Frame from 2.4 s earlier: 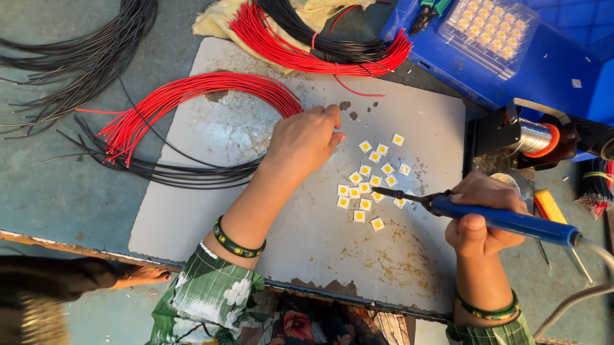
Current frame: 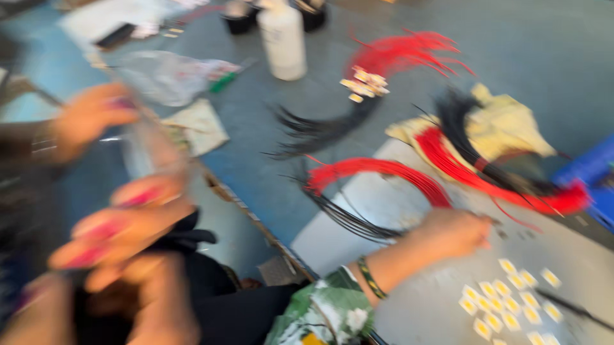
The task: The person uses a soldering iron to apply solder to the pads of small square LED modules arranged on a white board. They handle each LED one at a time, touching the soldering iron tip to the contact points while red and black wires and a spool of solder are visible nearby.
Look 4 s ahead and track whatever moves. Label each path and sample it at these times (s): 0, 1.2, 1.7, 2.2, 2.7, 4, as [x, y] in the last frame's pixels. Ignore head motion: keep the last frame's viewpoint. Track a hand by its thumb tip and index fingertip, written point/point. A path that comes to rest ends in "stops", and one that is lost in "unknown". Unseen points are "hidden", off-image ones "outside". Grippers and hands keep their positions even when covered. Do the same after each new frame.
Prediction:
left hand: [487, 246]/[481, 233] [493, 240]/[484, 229] [482, 248]/[472, 236] [480, 252]/[472, 241] [476, 246]/[468, 236] [462, 242]/[458, 232]

